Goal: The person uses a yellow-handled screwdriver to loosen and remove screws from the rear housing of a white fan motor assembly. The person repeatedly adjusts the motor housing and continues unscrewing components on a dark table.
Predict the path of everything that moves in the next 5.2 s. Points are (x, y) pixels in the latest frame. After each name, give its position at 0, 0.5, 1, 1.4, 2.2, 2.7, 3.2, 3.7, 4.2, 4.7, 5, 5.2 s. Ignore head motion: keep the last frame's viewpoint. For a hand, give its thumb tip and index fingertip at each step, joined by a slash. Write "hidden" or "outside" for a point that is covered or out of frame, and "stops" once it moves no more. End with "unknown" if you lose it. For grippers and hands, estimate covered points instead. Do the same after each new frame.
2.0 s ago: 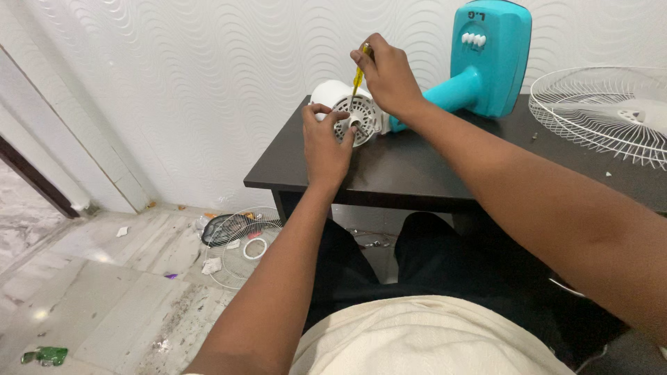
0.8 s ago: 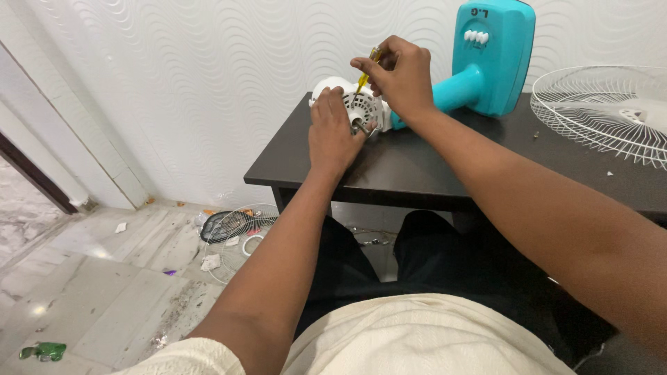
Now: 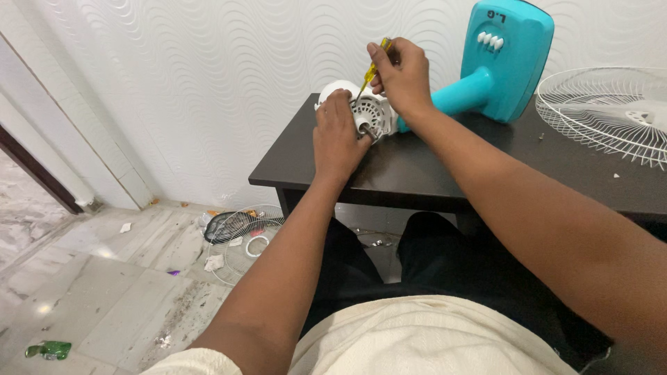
yellow-handled screwdriver: (370, 75) (394, 122) (393, 126) (390, 124) (395, 117) (387, 117) (388, 117) (390, 116) (390, 117) (380, 124) stops
right hand: (370, 45)/(376, 61) (396, 125)/(388, 118) (387, 125)/(381, 118) (384, 126)/(379, 116) (380, 112)/(388, 108) (378, 122)/(380, 111) (376, 117)/(384, 110) (377, 113)/(384, 112) (382, 122)/(383, 109) (381, 121)/(380, 130) stops

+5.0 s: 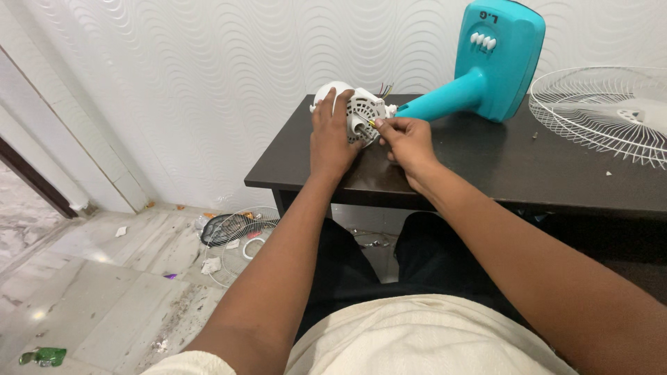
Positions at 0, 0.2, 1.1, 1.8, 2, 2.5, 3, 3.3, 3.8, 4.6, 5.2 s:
yellow-handled screwdriver: (373, 123) (373, 123) (374, 123) (387, 119) (379, 118) (385, 117) (377, 114) (381, 112) (380, 104) (383, 85) (373, 77)
right hand: (377, 121)/(374, 127) (377, 124)/(374, 127) (381, 122)/(375, 121) (373, 113)/(380, 117) (372, 122)/(372, 112) (369, 113)/(377, 115) (368, 120)/(372, 111) (373, 113)/(380, 117) (372, 112)/(378, 102) (374, 87)/(382, 81) (364, 78)/(372, 69)

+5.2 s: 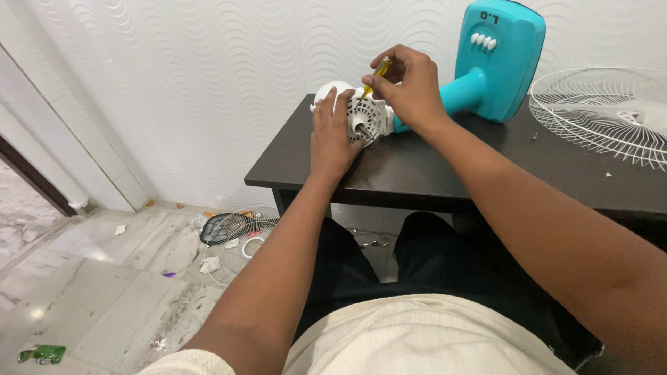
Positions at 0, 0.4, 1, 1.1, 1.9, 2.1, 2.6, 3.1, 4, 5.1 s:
yellow-handled screwdriver: (375, 77) (360, 75) (365, 77) (365, 77) (362, 75) (363, 75) (389, 84) (416, 123) (402, 119) (390, 118)
left hand: (362, 145)/(352, 94) (363, 143)/(352, 91) (363, 145)/(351, 93) (363, 145)/(351, 93) (363, 144)/(352, 92) (363, 145)/(351, 92) (355, 123)/(359, 99) (355, 116)/(364, 112) (350, 151)/(352, 90) (351, 151)/(351, 91)
right hand: (366, 78)/(375, 69) (354, 64)/(360, 59) (357, 66)/(366, 61) (358, 68)/(366, 64) (353, 74)/(366, 72) (352, 61)/(363, 66) (392, 63)/(394, 72) (424, 102)/(419, 113) (399, 116)/(401, 112) (385, 125)/(382, 115)

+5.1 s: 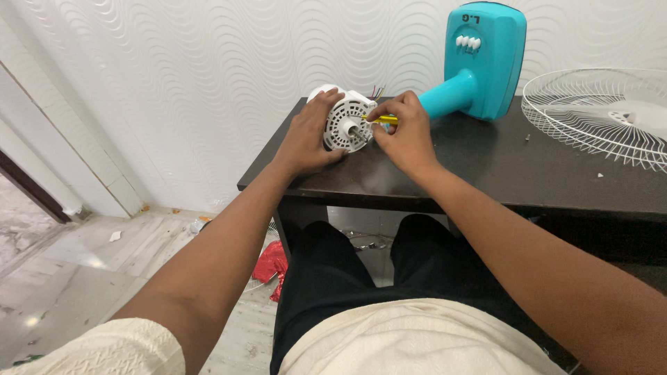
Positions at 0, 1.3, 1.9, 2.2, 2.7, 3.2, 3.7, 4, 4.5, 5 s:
yellow-handled screwdriver: (379, 120) (383, 120) (377, 120) (373, 119) (373, 115) (378, 116) (369, 128) (368, 127) (371, 121) (368, 132)
left hand: (343, 153)/(341, 94) (345, 151)/(341, 95) (347, 152)/(340, 95) (347, 151)/(340, 96) (347, 153)/(340, 97) (347, 150)/(340, 96) (350, 150)/(340, 97) (351, 149)/(341, 96) (347, 144)/(341, 96) (363, 127)/(361, 145)
right hand: (375, 126)/(371, 117) (369, 117)/(374, 114) (359, 119)/(371, 110) (366, 124)/(365, 116) (356, 115)/(366, 104) (362, 119)/(372, 114) (366, 127)/(369, 133) (365, 126)/(364, 132) (373, 128)/(371, 129) (374, 130)/(375, 129)

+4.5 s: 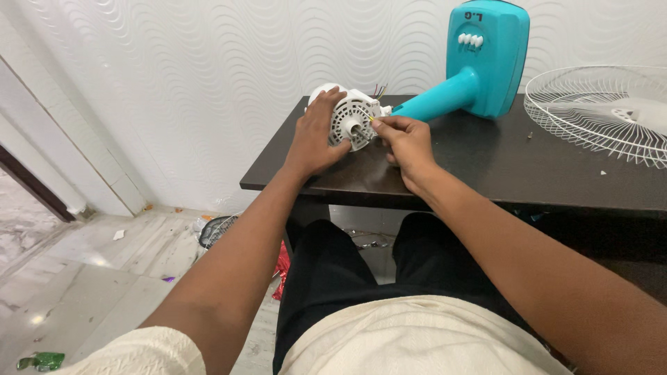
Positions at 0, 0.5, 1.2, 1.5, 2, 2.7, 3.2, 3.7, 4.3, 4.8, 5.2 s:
yellow-handled screwdriver: (373, 120) (370, 130) (372, 134) (371, 132) (375, 122) (368, 120) (373, 120) (377, 123) stops
left hand: (348, 142)/(343, 94) (365, 125)/(363, 144) (364, 118)/(357, 130) (364, 116)/(360, 128) (366, 110)/(364, 127) (364, 111)/(366, 123) (365, 113)/(366, 129) (370, 114)/(371, 129) (368, 111)/(367, 126) stops
right hand: (375, 127)/(373, 127) (376, 129)/(376, 128) (376, 128)/(372, 130) (376, 127)/(373, 130) (372, 127)/(375, 115) (376, 121)/(379, 113) (376, 124)/(376, 113) (380, 127)/(378, 116) (381, 130)/(368, 116) stops

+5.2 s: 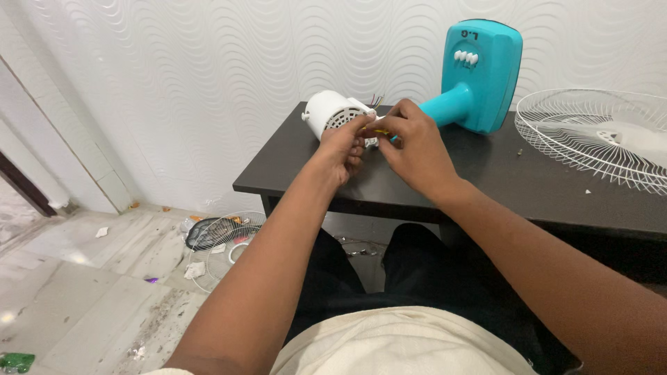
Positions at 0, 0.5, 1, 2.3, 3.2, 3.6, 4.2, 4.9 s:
yellow-handled screwdriver: (379, 131) (371, 125) (369, 124) (377, 114) (349, 78) (349, 81) (346, 83) (354, 82)
left hand: (371, 117)/(369, 132) (371, 111)/(366, 127) (368, 112)/(364, 128) (371, 98)/(380, 119) (353, 129)/(340, 111) (352, 128)/(331, 99) stops
right hand: (378, 136)/(373, 123) (373, 138)/(371, 118) (380, 133)/(387, 121) (383, 119)/(379, 105) (349, 50)/(347, 41) (342, 69)/(339, 43) (341, 68)/(343, 48) (352, 71)/(357, 51)

